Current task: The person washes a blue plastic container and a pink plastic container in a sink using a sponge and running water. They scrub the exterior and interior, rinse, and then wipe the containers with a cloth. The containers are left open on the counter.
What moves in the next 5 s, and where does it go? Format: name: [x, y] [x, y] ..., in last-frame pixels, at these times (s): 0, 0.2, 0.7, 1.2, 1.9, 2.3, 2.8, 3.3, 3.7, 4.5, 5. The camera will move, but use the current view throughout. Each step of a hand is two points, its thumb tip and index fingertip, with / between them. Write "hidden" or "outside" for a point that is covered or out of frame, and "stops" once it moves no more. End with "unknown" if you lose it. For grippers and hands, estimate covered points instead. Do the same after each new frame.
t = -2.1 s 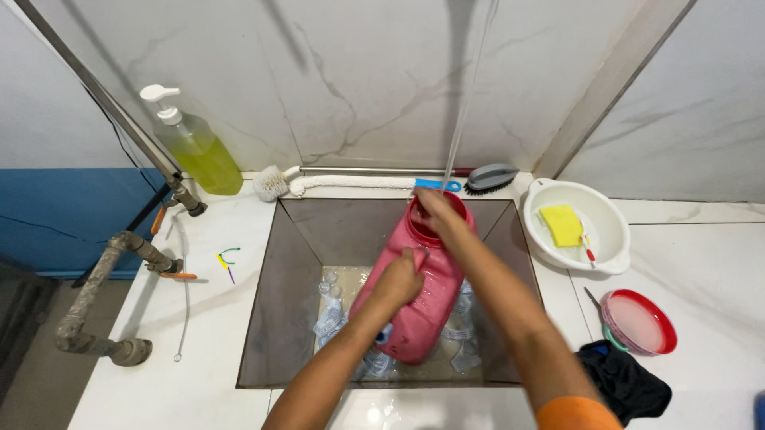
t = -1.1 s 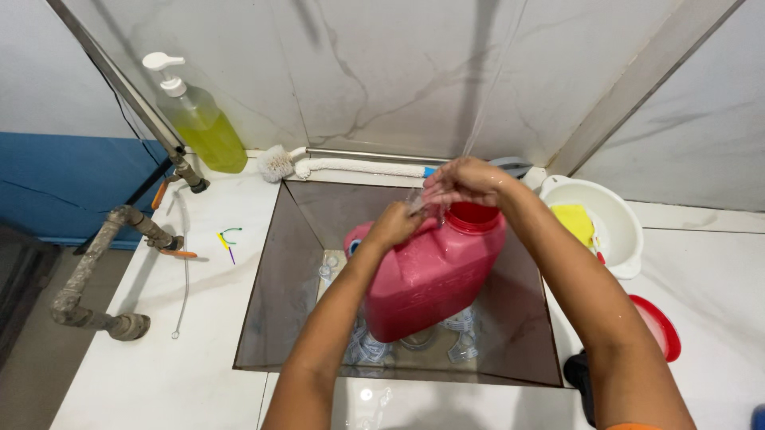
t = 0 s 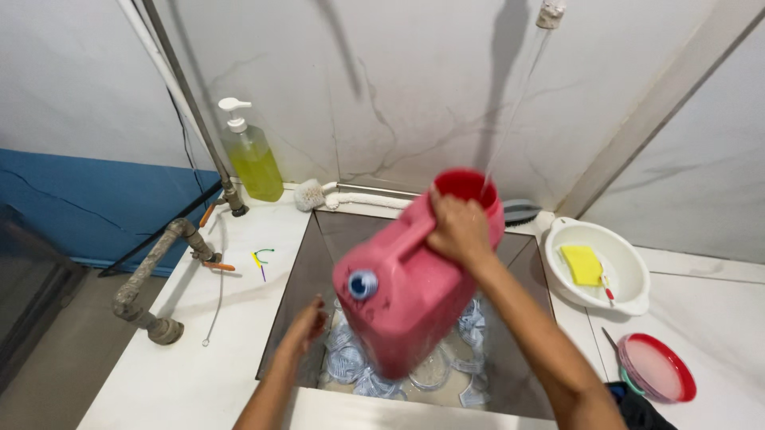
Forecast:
pink plastic jerrycan: [415, 277] [410, 232] [365, 224] [366, 218] [399, 244] [465, 246] [540, 257] [529, 265] [521, 264] [503, 260] [536, 220]
orange valve lever: [219, 266] [219, 266] [219, 266] [219, 266] hidden hidden [198, 244] [187, 250] [186, 249] [214, 270] [216, 274]
left hand: [316, 282]/[329, 291] [314, 276]/[338, 277] [231, 280]/[250, 271] [214, 270]/[241, 266] [250, 230]/[263, 222] [243, 199]/[228, 196] [190, 218]/[193, 218] [204, 238]/[174, 229] [210, 243]/[176, 229] [250, 277]/[219, 248] [326, 222]/[320, 204]
right hand: [431, 228]/[433, 187] [462, 154]/[484, 119] [470, 145]/[481, 127] [465, 141]/[478, 141] [478, 224]/[478, 218] [444, 286]/[438, 275] [448, 295]/[445, 279] [446, 298]/[445, 280] [451, 304]/[451, 283] [450, 306]/[454, 281] [460, 289]/[466, 252]

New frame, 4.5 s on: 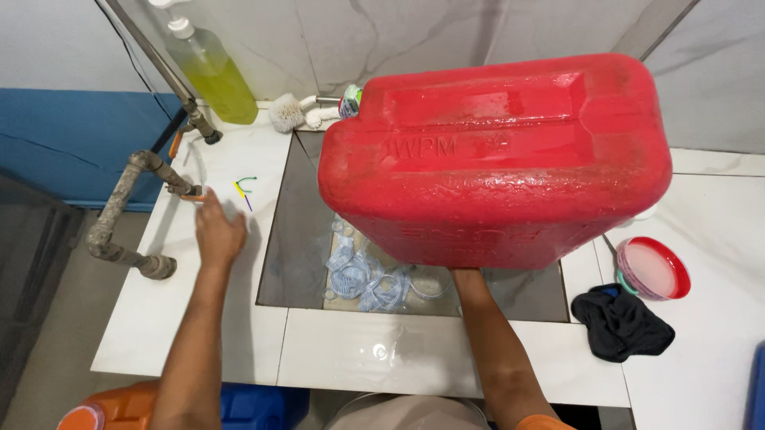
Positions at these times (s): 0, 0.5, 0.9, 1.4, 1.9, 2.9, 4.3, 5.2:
pink plastic jerrycan: [493, 165] [526, 112] [508, 112] [566, 109] [486, 130] [412, 236] [375, 266] outside
red round lid: [653, 269] [653, 269] [653, 269] [653, 269] [653, 269] [652, 265] [645, 384] outside
left hand: [234, 202]/[196, 176] [298, 137]/[292, 119] [340, 137]/[324, 111] [308, 134]/[301, 118] [199, 131]/[183, 113] [402, 221]/[400, 210] [325, 269]/[304, 256] unknown
right hand: [439, 215]/[443, 191] [444, 197]/[451, 159] [460, 198]/[469, 153] [464, 203]/[479, 153] [525, 200]/[549, 152] [619, 280]/[617, 277] [633, 388]/[632, 370] outside

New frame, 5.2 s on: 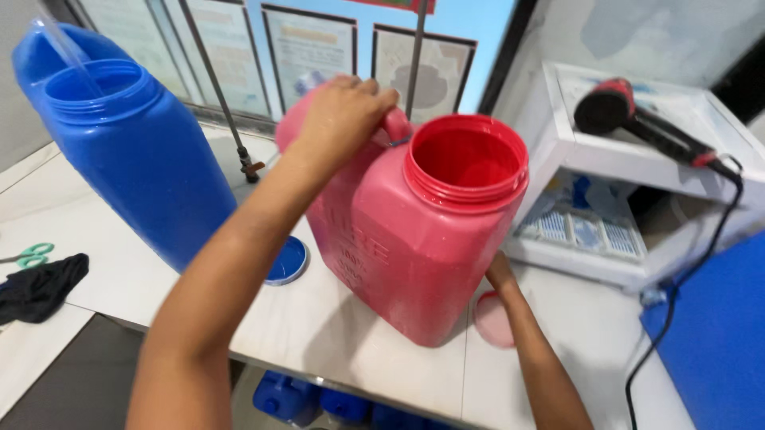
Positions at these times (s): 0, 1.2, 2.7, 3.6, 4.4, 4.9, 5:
pink plastic jerrycan: [400, 215] [410, 192] stops
black and blue cloth: [41, 289] [41, 289] outside outside outside outside outside
left hand: [371, 115]/[383, 100] [226, 265]/[234, 251] outside outside outside outside outside
right hand: [466, 250]/[466, 253] [448, 284]/[449, 290] outside outside outside outside outside

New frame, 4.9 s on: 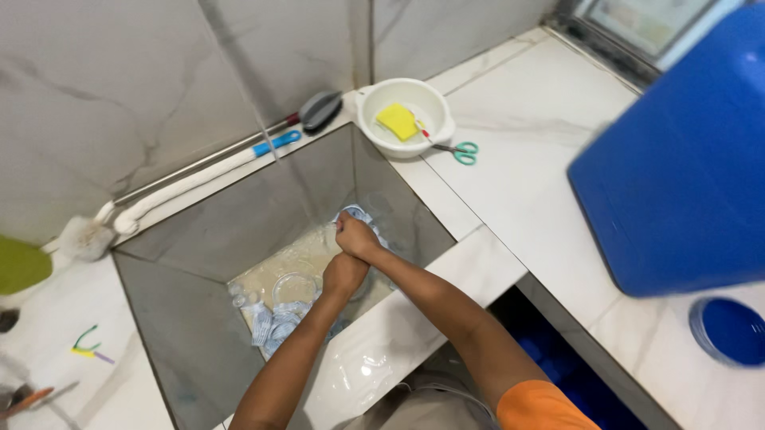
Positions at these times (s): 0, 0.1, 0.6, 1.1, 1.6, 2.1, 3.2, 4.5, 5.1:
black and blue cloth: [420, 235] [435, 239] [517, 263] [648, 320] [695, 288] [711, 363] outside outside outside
left hand: [370, 255]/[362, 261] [381, 261]/[368, 263] [490, 223]/[487, 223] [605, 262]/[616, 247] [628, 262]/[628, 223] [622, 303]/[612, 274] [715, 216]/[691, 165] [703, 223]/[668, 169] [704, 218]/[674, 166]
right hand: [335, 222]/[336, 220] [352, 220]/[354, 216] [520, 249]/[522, 231] [635, 271]/[631, 267] [594, 317]/[595, 296] [704, 348]/[658, 304] [717, 272]/[730, 272] [744, 212]/[719, 199] outside

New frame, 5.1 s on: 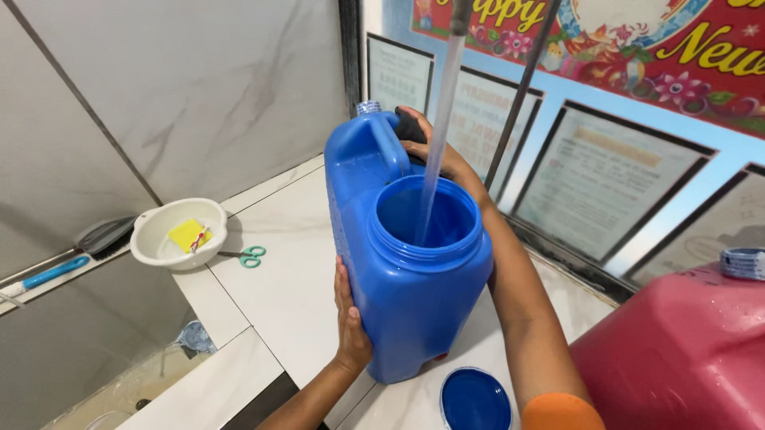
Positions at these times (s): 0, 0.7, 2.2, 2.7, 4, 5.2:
black and blue cloth: [410, 129] [446, 350] [375, 198] [358, 291] outside outside
left hand: [355, 308]/[342, 263] [358, 315]/[350, 274] [378, 189]/[391, 176] [371, 280]/[366, 260] outside [744, 343]/[735, 281]
right hand: [393, 147]/[394, 109] [443, 344]/[475, 321] [473, 333]/[516, 308] [475, 334]/[519, 309] outside outside

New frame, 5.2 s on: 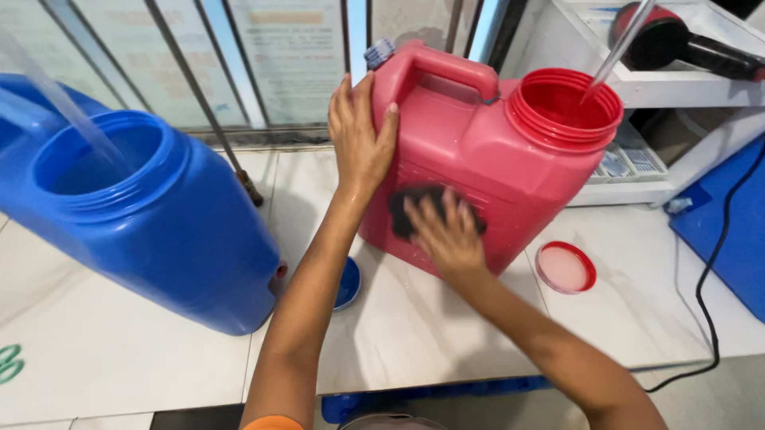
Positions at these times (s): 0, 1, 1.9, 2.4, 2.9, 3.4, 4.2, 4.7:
black and blue cloth: [430, 213] [569, 169] [488, 193] [415, 98] hidden hidden [499, 259] [458, 330]
left hand: [393, 108]/[367, 73] [381, 124]/[354, 84] [442, 153]/[420, 131] [441, 161]/[420, 135] [442, 159]/[422, 134] [439, 153]/[418, 131] [438, 152]/[417, 124] [482, 236]/[475, 209]
right hand: [419, 235]/[412, 203] [551, 196]/[543, 173] [470, 145]/[447, 160] [425, 120]/[402, 107] [443, 123]/[421, 131] [429, 83]/[402, 84] [485, 271]/[506, 239] [433, 362]/[422, 322]

